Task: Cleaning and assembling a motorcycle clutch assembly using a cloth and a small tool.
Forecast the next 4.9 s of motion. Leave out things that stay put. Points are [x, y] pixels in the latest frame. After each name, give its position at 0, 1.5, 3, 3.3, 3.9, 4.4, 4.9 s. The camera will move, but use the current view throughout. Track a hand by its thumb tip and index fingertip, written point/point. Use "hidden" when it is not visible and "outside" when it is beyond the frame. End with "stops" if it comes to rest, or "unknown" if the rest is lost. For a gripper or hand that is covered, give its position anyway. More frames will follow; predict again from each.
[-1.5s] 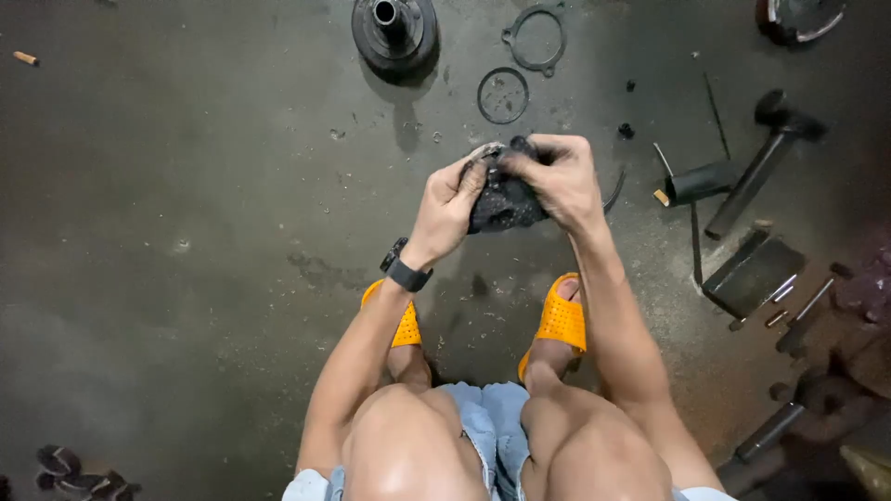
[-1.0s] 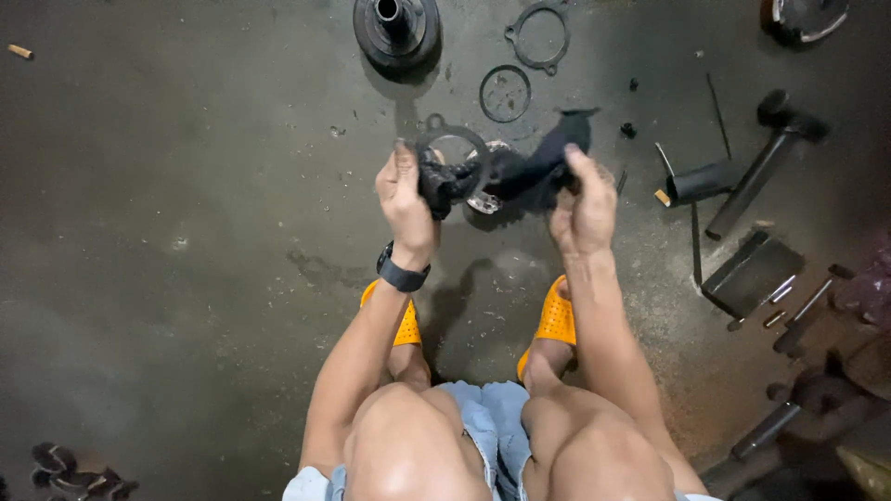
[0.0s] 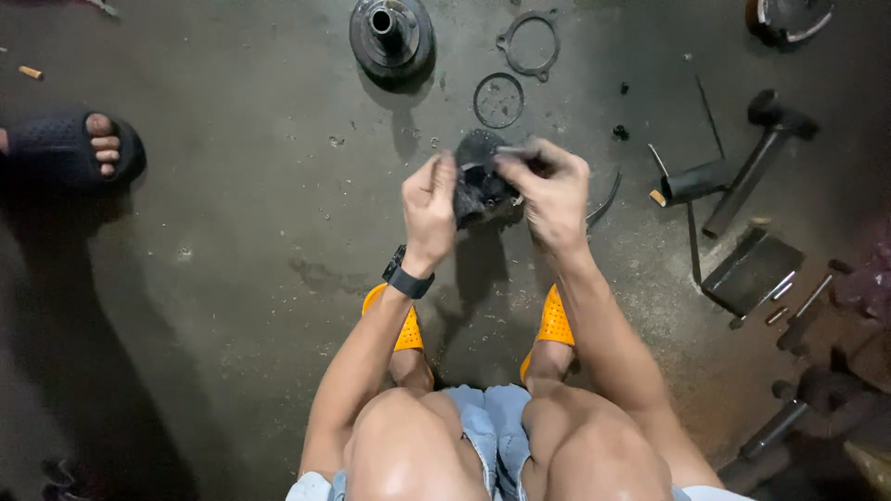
black dotted cloth: [482, 184] [431, 180] [367, 196] [377, 191] [428, 168] [433, 166] [472, 179]
three-eared metal ring plate: [484, 174] [434, 167] [488, 182] [488, 182] [488, 182] hidden hidden
thin black ring: [498, 100] [498, 100] [498, 100] [492, 108] [434, 133] [442, 146] hidden
left hand: [443, 155]/[456, 194] [381, 178]/[407, 176] [343, 218]/[335, 243] [357, 228]/[359, 191] [412, 155]/[406, 136] [411, 133]/[422, 127] [446, 166]/[433, 182]
right hand: [491, 155]/[499, 158] [547, 112]/[526, 127] [542, 91]/[546, 95] [518, 99]/[531, 96] [481, 133]/[490, 131] [459, 153]/[457, 142] [467, 157]/[469, 138]

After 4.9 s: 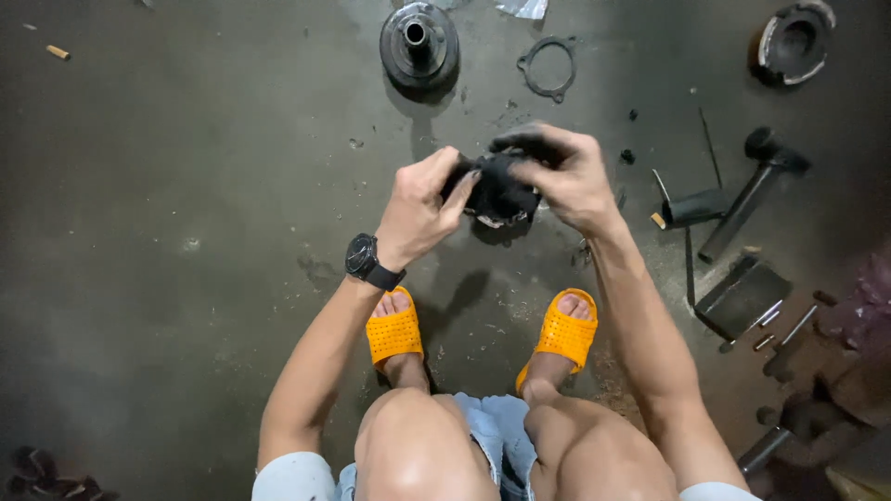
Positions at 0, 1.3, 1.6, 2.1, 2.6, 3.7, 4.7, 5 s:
black dotted cloth: [498, 185] [495, 204] [494, 183] [500, 184] [484, 178] [506, 174] [450, 156] [484, 159]
three-eared metal ring plate: [548, 67] [548, 67] [548, 67] [548, 67] [548, 67] [548, 67] [561, 64] [514, 110]
thin black ring: hidden [507, 201] [499, 165] [506, 169] [498, 166] [533, 148] [551, 144] [551, 144]
left hand: [475, 171]/[462, 185] [493, 187]/[495, 188] [470, 157]/[475, 162] [475, 178]/[472, 189] [466, 174]/[457, 187] [498, 162]/[489, 167] [406, 155]/[421, 134] [474, 133]/[474, 118]
right hand: [495, 165]/[499, 146] [515, 170]/[526, 177] [529, 154]/[521, 174] [545, 148]/[531, 154] [510, 146]/[521, 143] [579, 157]/[578, 150] [576, 61]/[587, 51] [548, 120]/[564, 107]

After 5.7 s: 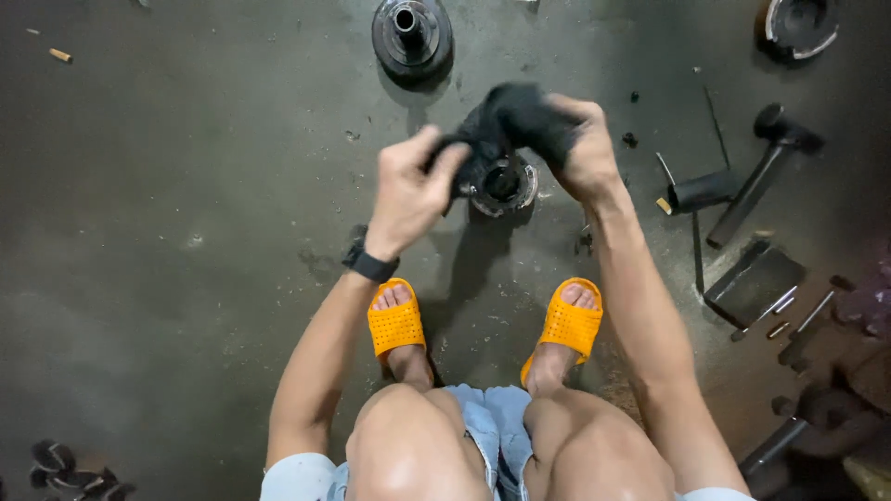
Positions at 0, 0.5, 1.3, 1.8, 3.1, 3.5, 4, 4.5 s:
black dotted cloth: [512, 128] [470, 156] [500, 171] [501, 176] [506, 165] [524, 169] [521, 156] [498, 144]
three-eared metal ring plate: [476, 156] [457, 133] [505, 161] [501, 147] [500, 157] [517, 164] [513, 149] [494, 131]
left hand: [461, 144]/[458, 164] [420, 109]/[430, 126] [481, 170]/[490, 169] [472, 164]/[475, 171] [472, 160]/[470, 180] [476, 166]/[478, 182] [490, 171]/[488, 176] [477, 161]/[472, 174]
right hand: [502, 122]/[506, 121] [494, 169]/[501, 185] [520, 148]/[523, 161] [533, 172]/[522, 179] [515, 173]/[516, 170] [544, 134]/[549, 146] [533, 139]/[541, 159] [638, 110]/[641, 94]

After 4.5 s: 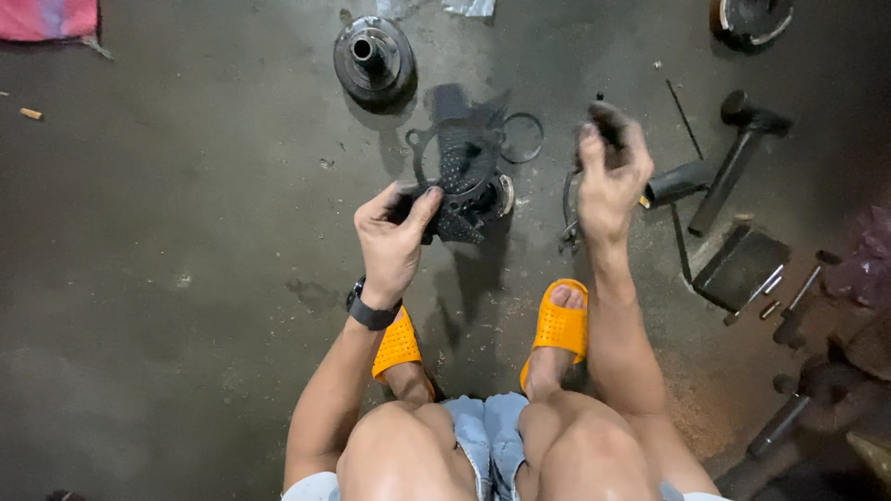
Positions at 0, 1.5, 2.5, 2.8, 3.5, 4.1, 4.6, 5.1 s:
black dotted cloth: [459, 170] outside hidden hidden hidden hidden hidden hidden
three-eared metal ring plate: [455, 157] [462, 91] stops
round clutch shoe assembly: [493, 196] [493, 196] [493, 196] [473, 187] stops
small dark pliers: [571, 220] [571, 220] [571, 220] [562, 202] [507, 210] [475, 182] [543, 182] [512, 188]
left hand: [441, 188]/[438, 201] [409, 206]/[400, 173] [433, 184]/[420, 172] [480, 225]/[459, 168] [459, 193]/[437, 185] [459, 191]/[441, 177] [460, 190]/[441, 180] [415, 208]/[411, 202]
right hand: [592, 123]/[594, 106] outside [607, 161]/[625, 174] [557, 222]/[572, 227] [522, 193]/[513, 215] [489, 176]/[490, 174] [540, 199]/[569, 196] [515, 125]/[529, 110]

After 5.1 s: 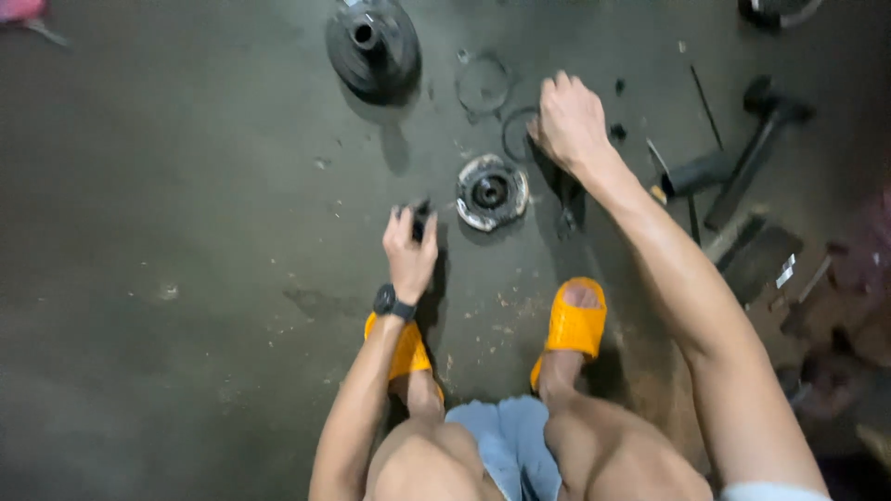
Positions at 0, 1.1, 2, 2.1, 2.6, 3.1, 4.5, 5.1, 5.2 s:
three-eared metal ring plate: [483, 84] [483, 84] [479, 84] [480, 84] [538, 146] [488, 196] stops
thin black ring: [525, 135] [490, 190] [487, 193] [487, 193] [487, 193] hidden hidden hidden hidden
small dark pliers: [568, 212] [568, 212] [568, 212] [568, 212] [568, 212] [568, 212] hidden [539, 207] [515, 211]
tiny metal circlip: [425, 156] [425, 156] [425, 156] [425, 156] [425, 156] [425, 156] [415, 157] [440, 172] [441, 173]
left hand: [431, 215]/[426, 208] [472, 196]/[452, 194] [467, 194]/[452, 192] [466, 192]/[453, 194] [444, 198]/[444, 198] [460, 206]/[447, 204] [407, 155]/[398, 154] [438, 175]/[433, 169] [441, 175]/[436, 171]
right hand: [536, 119]/[552, 103] [510, 213]/[515, 216] [515, 53]/[498, 19] [494, 52]/[499, 2] [565, 140]/[576, 134] [513, 199]/[528, 187] [772, 200]/[800, 196] [501, 230]/[508, 214] [498, 221]/[503, 220]

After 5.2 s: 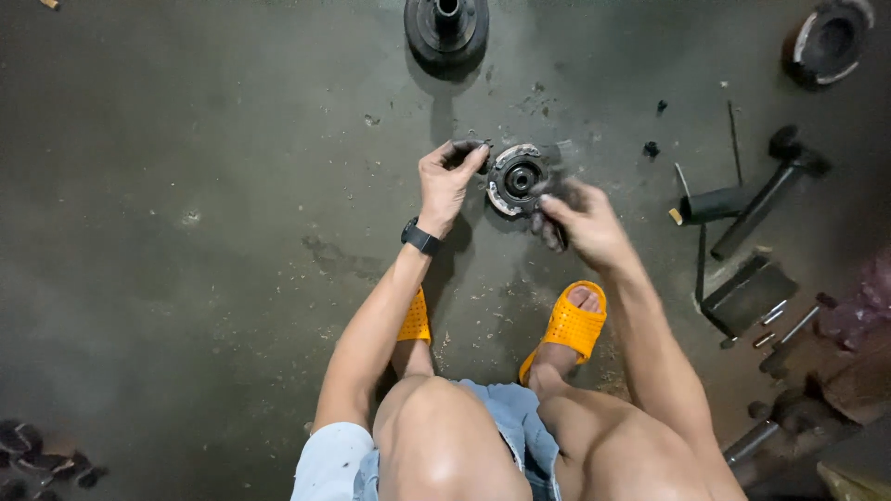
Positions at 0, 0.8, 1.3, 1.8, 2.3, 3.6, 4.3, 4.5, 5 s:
small dark pliers: [555, 188] [518, 167] [514, 168] [584, 201] [587, 246] [535, 224] stops
left hand: [486, 146]/[481, 143] [500, 155]/[496, 157] [497, 154]/[494, 155] [446, 162]/[440, 156] [519, 192]/[498, 196] [525, 179]/[509, 176] [442, 162]/[434, 151] [439, 163]/[440, 156] [447, 172]/[443, 162]
right hand: [536, 195]/[539, 197] [514, 180]/[521, 196] [513, 177]/[513, 203] [582, 201]/[566, 207] [567, 260]/[555, 258] [525, 233]/[528, 239] stops

